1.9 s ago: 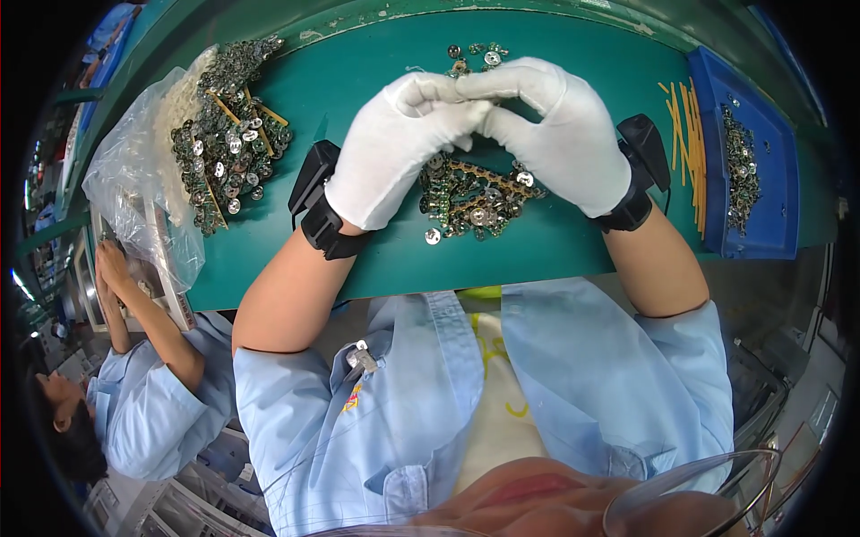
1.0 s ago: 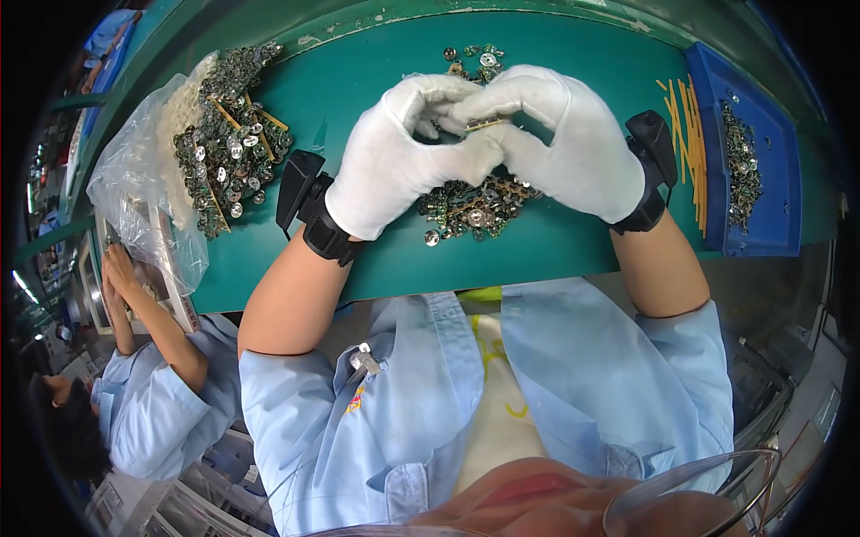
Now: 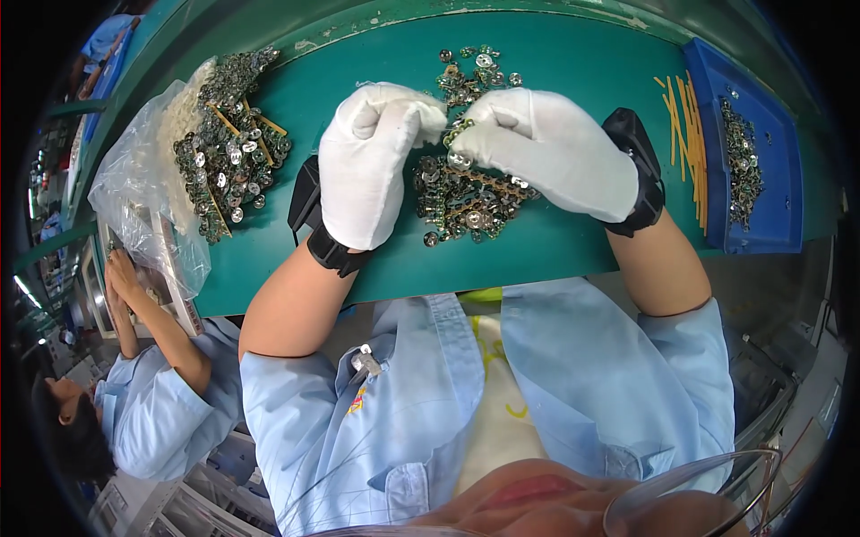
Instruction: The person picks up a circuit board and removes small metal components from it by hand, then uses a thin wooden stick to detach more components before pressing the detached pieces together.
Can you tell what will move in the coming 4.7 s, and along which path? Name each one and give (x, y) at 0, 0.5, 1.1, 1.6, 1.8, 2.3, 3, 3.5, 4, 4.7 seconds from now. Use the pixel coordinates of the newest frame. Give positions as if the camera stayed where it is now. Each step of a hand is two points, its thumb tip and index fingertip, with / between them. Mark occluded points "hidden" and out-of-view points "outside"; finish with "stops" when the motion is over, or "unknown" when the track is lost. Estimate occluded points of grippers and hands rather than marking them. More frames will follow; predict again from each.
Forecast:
circuit board strip with round metal parts: (460, 132) (461, 132) (495, 88) (469, 87) (466, 98) (462, 120) hidden hidden hidden hidden
left hand: (412, 109)/(430, 115) (432, 121)/(436, 114) (427, 107)/(434, 76) (438, 102)/(452, 89) (454, 113)/(460, 102) (455, 133)/(463, 131) (464, 130)/(467, 143) (449, 103)/(445, 96) (426, 90)/(427, 75) (436, 95)/(445, 89)
right hand: (475, 146)/(483, 156) (480, 138)/(484, 148) (503, 75)/(500, 100) (486, 102)/(490, 111) (479, 117)/(487, 114) (469, 141)/(476, 127) (470, 123)/(470, 127) (496, 72)/(487, 59) (505, 66)/(496, 43) (496, 74)/(489, 47)

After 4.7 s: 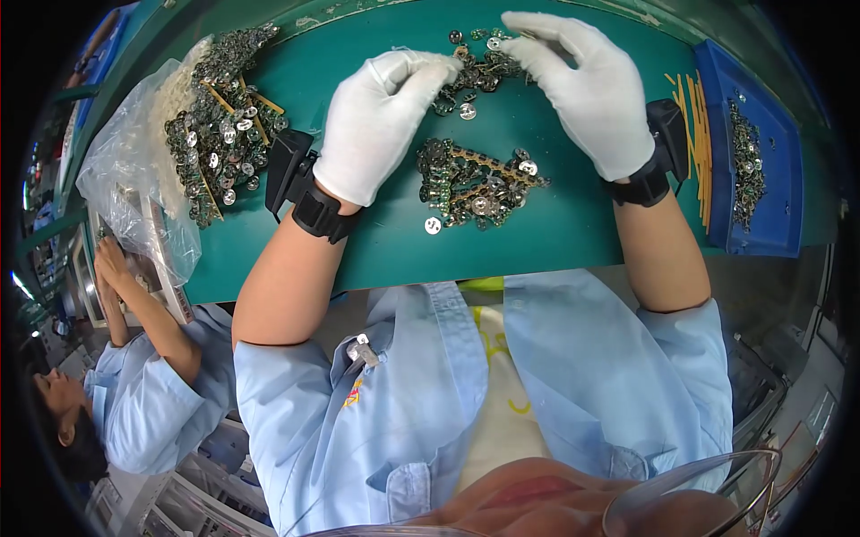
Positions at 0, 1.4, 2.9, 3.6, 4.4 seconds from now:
circuit board strip with round metal parts: (489, 162) (489, 162) (483, 164) (483, 66) (472, 66)
left hand: (445, 76)/(453, 70) (423, 72)/(429, 54) (428, 57)/(436, 36) (447, 72)/(448, 56) (463, 91)/(456, 68)
right hand: (508, 58)/(502, 30) (471, 110)/(478, 109) (510, 181)/(512, 151) (520, 40)/(514, 22) (521, 58)/(529, 57)

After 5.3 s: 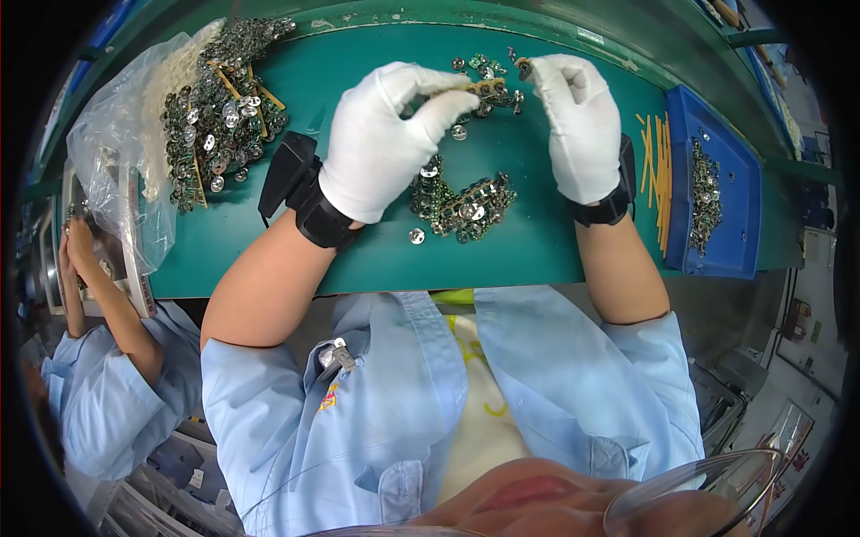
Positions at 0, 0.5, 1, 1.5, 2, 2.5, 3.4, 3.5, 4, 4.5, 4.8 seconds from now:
circuit board strip with round metal parts: (476, 87) (515, 169) (481, 109) (481, 115) (475, 104) (482, 104) (530, 176) (517, 147) (481, 95) (474, 92) (473, 84)
left hand: (468, 112)/(463, 95) (494, 163)/(497, 157) (457, 106)/(460, 101) (458, 108)/(459, 107) (456, 109)/(458, 98) (476, 130)/(481, 108) (507, 172)/(513, 151) (499, 161)/(505, 140) (459, 106)/(460, 92) (462, 94)/(466, 83) (459, 88)/(466, 77)
right hand: (530, 73)/(532, 76) (503, 89)/(510, 92) (506, 82)/(512, 79) (506, 85)/(504, 82) (491, 117)/(488, 109) (507, 89)/(503, 87) (505, 82)/(503, 81) (509, 79)/(508, 79) (533, 84)/(519, 65) (551, 214)/(551, 188) (546, 181)/(546, 162)

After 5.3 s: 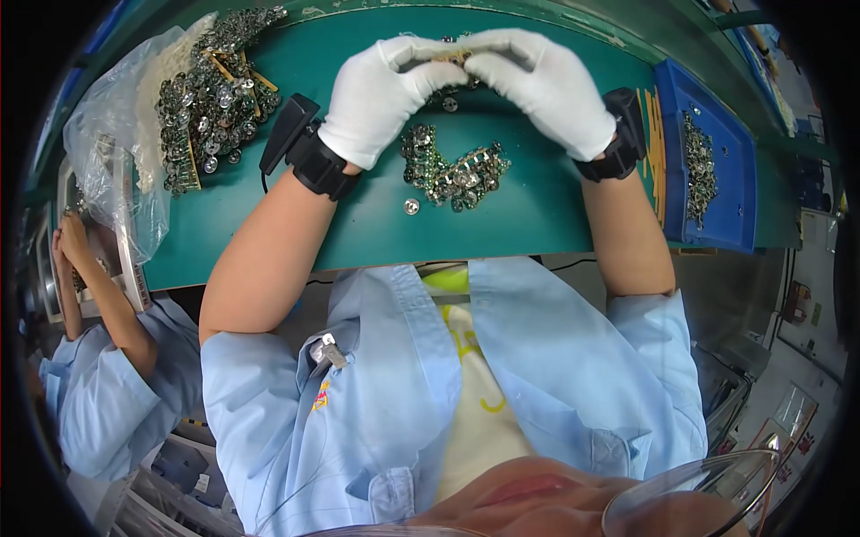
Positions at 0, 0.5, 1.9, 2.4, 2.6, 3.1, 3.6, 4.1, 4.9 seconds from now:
circuit board strip with round metal parts: (454, 59) (466, 82) (470, 90) (467, 75) (465, 67) (458, 66) (452, 65) (464, 76) (485, 91)
left hand: (458, 73)/(457, 57) (466, 102)/(466, 82) (467, 108)/(466, 92) (464, 93)/(461, 84) (464, 87)/(463, 79) (457, 81)/(452, 77) (455, 75)/(452, 72) (478, 95)/(455, 68) (493, 86)/(478, 93)
right hand: (482, 62)/(471, 47) (487, 80)/(481, 65) (486, 89)/(481, 76) (476, 80)/(483, 68) (474, 75)/(486, 66) (473, 71)/(480, 66) (466, 64)/(467, 49) (480, 75)/(466, 67) (498, 77)/(492, 72)

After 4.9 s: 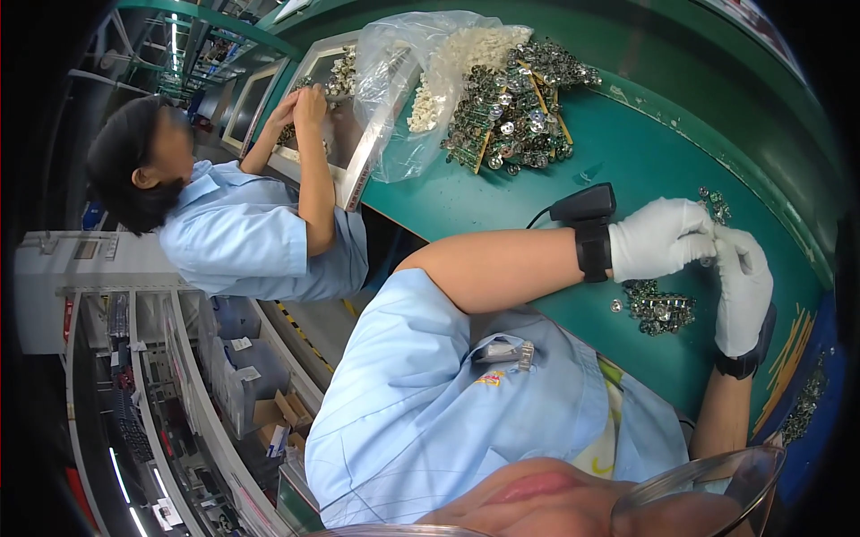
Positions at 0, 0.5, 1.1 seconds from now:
left hand: (714, 248)/(701, 246) (710, 243)/(707, 241) (688, 202)/(690, 194)
right hand: (719, 242)/(717, 234) (718, 245)/(712, 232) (724, 235)/(724, 216)

